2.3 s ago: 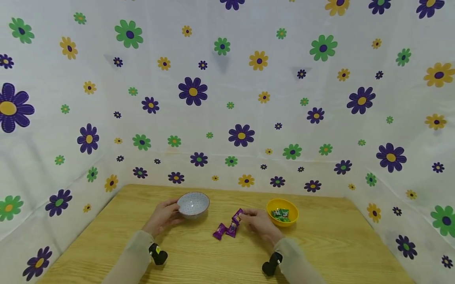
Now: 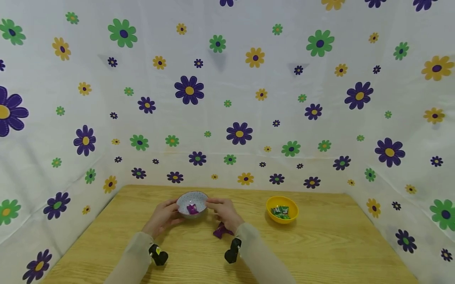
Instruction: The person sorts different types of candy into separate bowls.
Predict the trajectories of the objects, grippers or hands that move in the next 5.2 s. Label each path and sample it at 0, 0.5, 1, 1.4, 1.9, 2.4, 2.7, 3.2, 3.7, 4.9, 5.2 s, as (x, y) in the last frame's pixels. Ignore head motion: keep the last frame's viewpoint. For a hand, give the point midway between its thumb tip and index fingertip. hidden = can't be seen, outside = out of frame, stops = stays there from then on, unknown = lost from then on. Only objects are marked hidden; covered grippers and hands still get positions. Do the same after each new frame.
purple wrapped candy: (233, 228) (233, 228) (233, 228) (233, 228) (233, 228) (236, 228) (237, 229) (236, 225) (231, 217) (197, 205) (196, 204)
right hand: (201, 198) (214, 202) (225, 206) (227, 215) (228, 221) (230, 220) (231, 219) (231, 216) (226, 210) (194, 199) (194, 198)

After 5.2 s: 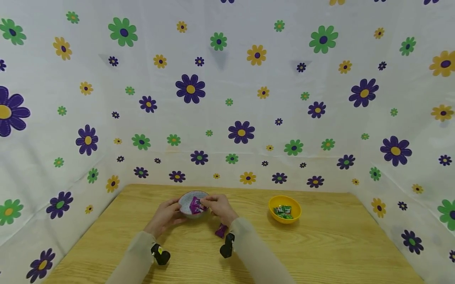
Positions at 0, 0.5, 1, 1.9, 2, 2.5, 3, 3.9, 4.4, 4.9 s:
purple wrapped candy: (221, 230) (221, 230) (221, 230) (221, 230) (221, 230) (221, 230) (222, 231) (221, 225) (216, 212) (208, 198)
right hand: (196, 197) (195, 196) (196, 197) (211, 204) (213, 207) (214, 219) (216, 219) (218, 216) (215, 206) (208, 194)

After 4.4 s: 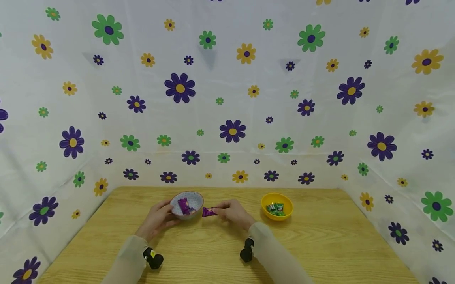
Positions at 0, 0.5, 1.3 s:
purple wrapped candy: (209, 212) (200, 198) (196, 206)
right hand: (207, 206) (201, 194) (194, 198)

